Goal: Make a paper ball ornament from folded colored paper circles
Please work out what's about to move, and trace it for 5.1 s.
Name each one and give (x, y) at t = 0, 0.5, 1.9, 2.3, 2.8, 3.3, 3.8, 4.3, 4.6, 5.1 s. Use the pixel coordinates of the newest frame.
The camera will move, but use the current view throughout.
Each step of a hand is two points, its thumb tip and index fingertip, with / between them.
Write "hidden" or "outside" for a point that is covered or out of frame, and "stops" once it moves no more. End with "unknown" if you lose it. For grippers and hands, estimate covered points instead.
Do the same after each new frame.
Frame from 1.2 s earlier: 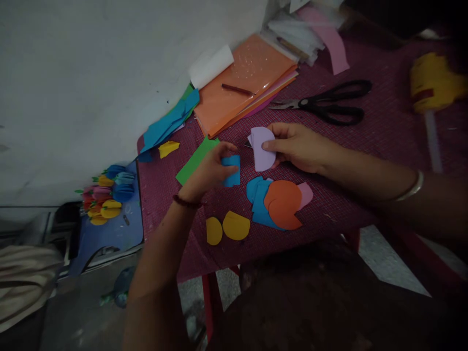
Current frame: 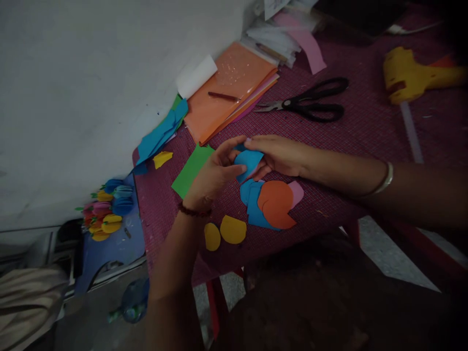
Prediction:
lilac folded paper circles: (251, 148) (253, 161) (237, 158) (234, 163) (234, 160) (237, 159) (233, 164) (231, 164) stops
blue folded paper circles: (248, 163) (210, 150) (236, 166) (240, 167) (242, 162) (244, 162) (242, 166) (239, 164) stops
larger yellow folded paper circle: (233, 230) (233, 230) (233, 230) (233, 230) (234, 231) (236, 235) (219, 202) (235, 176) stops
left hand: (251, 166)/(248, 139) (218, 155)/(209, 161) (243, 170)/(232, 149) (239, 177)/(237, 161) (227, 227)/(235, 216) (227, 234)/(233, 234) (222, 202)/(220, 204) (234, 181)/(232, 183) (235, 181)/(234, 189) (240, 183)/(232, 179)
right hand: (239, 145)/(240, 154) (243, 164)/(243, 158) (244, 162)/(239, 163) (241, 174)/(231, 166) (244, 165)/(239, 160) (247, 164)/(243, 161) (245, 168)/(240, 165) (242, 171)/(238, 170) (243, 167)/(239, 166) (245, 169)/(234, 167)

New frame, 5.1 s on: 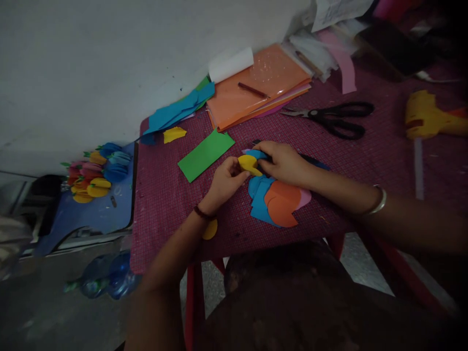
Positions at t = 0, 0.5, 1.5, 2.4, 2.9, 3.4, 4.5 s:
larger yellow folded paper circle: (249, 164) (253, 164) (261, 160) (259, 162) (252, 160) (252, 156) hidden
smaller yellow folded paper circle: (211, 230) (211, 230) (211, 230) (211, 225) (234, 177) (245, 164) hidden
left hand: (252, 173)/(244, 168) (247, 168)/(240, 165) (198, 190)/(196, 192) (214, 232)/(207, 226) (233, 182)/(225, 182) (244, 172)/(239, 176) (247, 168)/(247, 170)
right hand: (260, 162)/(249, 158) (253, 171)/(251, 166) (265, 161)/(256, 154) (257, 167)/(256, 161) (255, 164)/(252, 161) (258, 165)/(245, 158) (253, 166)/(251, 163)

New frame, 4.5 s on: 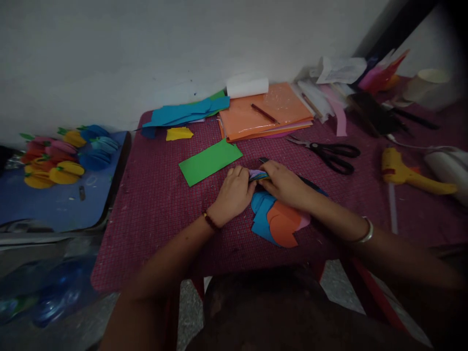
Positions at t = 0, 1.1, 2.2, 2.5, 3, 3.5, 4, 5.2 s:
lilac folded paper circles: (256, 174) (257, 170) (259, 169) (268, 162) (261, 169) (261, 170) stops
blue folded paper circles: (258, 176) (258, 173) (259, 171) (270, 164) (263, 171) (261, 174) stops
smaller yellow folded paper circle: hidden (259, 177) (261, 174) (275, 168) (266, 176) (261, 179) (262, 182) (263, 179)
left hand: (253, 181)/(252, 183) (250, 185)/(251, 171) (258, 189)/(253, 167) (245, 178)/(252, 171) (258, 170)/(261, 188) (257, 182)/(253, 183) stops
right hand: (260, 181)/(258, 178) (261, 180)/(256, 173) (261, 178)/(261, 175) (271, 168)/(273, 168) (265, 176)/(265, 176) (261, 179)/(262, 174) (267, 178)/(263, 174) (265, 180)/(264, 181)

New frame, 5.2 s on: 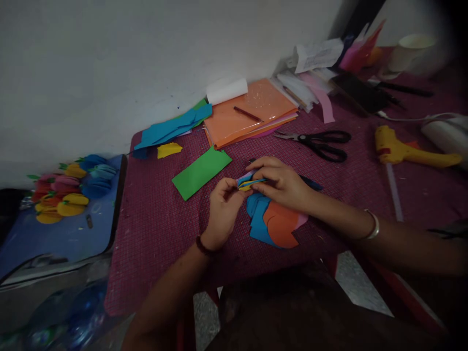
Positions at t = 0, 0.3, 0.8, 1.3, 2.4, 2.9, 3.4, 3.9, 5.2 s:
lilac folded paper circles: (246, 178) (245, 180) (235, 173) (243, 182) stops
blue folded paper circles: (249, 182) (246, 184) (238, 180) (243, 184) (244, 181) stops
smaller yellow folded paper circle: (247, 186) (246, 190) (261, 169) (249, 189) (243, 185) stops
left hand: (248, 187)/(240, 188) (242, 180)/(242, 182) (232, 176)/(233, 180) (243, 183)/(243, 185) (246, 190)/(246, 170) (238, 187)/(238, 185) (244, 190)/(236, 171) (236, 187)/(235, 189) (235, 189)/(237, 189)
right hand: (253, 185)/(253, 186) (254, 187)/(252, 189) (261, 170)/(264, 172) (253, 188)/(253, 188) (250, 183)/(248, 182) (249, 184)/(247, 183) (249, 187)/(244, 180) (259, 184)/(258, 184) (258, 183)/(256, 183)

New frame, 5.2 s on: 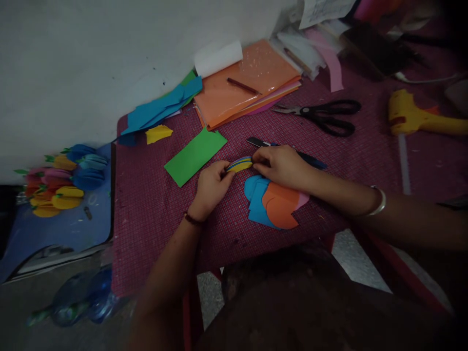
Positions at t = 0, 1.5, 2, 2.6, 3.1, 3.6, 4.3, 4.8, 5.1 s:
left hand: (231, 173)/(233, 172) (237, 172)/(233, 178) (237, 175)/(236, 178) (236, 163)/(233, 170) (226, 171)/(233, 175) (236, 179)/(235, 172) (232, 169)/(236, 170) stops
right hand: (255, 165)/(253, 165) (255, 168)/(248, 166) (248, 172)/(246, 174) (246, 171)/(244, 173) (246, 167)/(244, 169) (247, 168)/(244, 168) (250, 155)/(249, 157) (249, 148)/(233, 140) (242, 156)/(227, 145)

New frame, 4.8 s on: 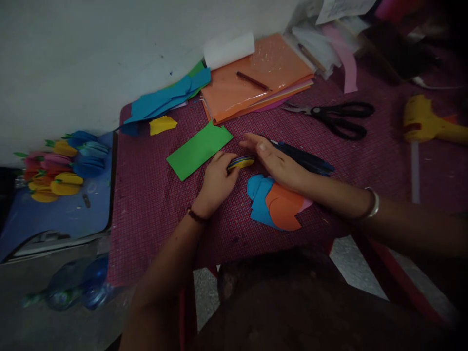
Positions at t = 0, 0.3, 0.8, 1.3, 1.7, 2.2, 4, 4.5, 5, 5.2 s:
lilac folded paper circles: (241, 160) (242, 159) (242, 159) (241, 157) (239, 155) (237, 152) (222, 161) hidden hidden hidden
blue folded paper circles: (241, 162) (242, 160) (242, 160) (253, 152) (250, 161) (237, 157) hidden (196, 167) (196, 176) (203, 178)
smaller yellow folded paper circle: (242, 165) (243, 163) (242, 163) (241, 161) (242, 172) (231, 162) (223, 171) (187, 172) (187, 180) (194, 182)
black-handled scissors: (331, 116) (331, 116) (331, 116) (331, 116) (331, 116) (331, 116) hidden hidden hidden (249, 187)
left hand: (236, 167)/(241, 163) (238, 164)/(240, 167) (242, 164)/(242, 168) (247, 165)/(244, 165) (254, 173)/(243, 170) (239, 159)/(232, 154) (218, 165)/(217, 170) (196, 171)/(192, 162) (192, 179)/(186, 171) (200, 181)/(192, 174)
right hand: (257, 145)/(240, 136) (249, 152)/(234, 141) (249, 162)/(246, 163) (249, 160)/(252, 161) (248, 166)/(252, 167) (244, 172)/(254, 180) unknown

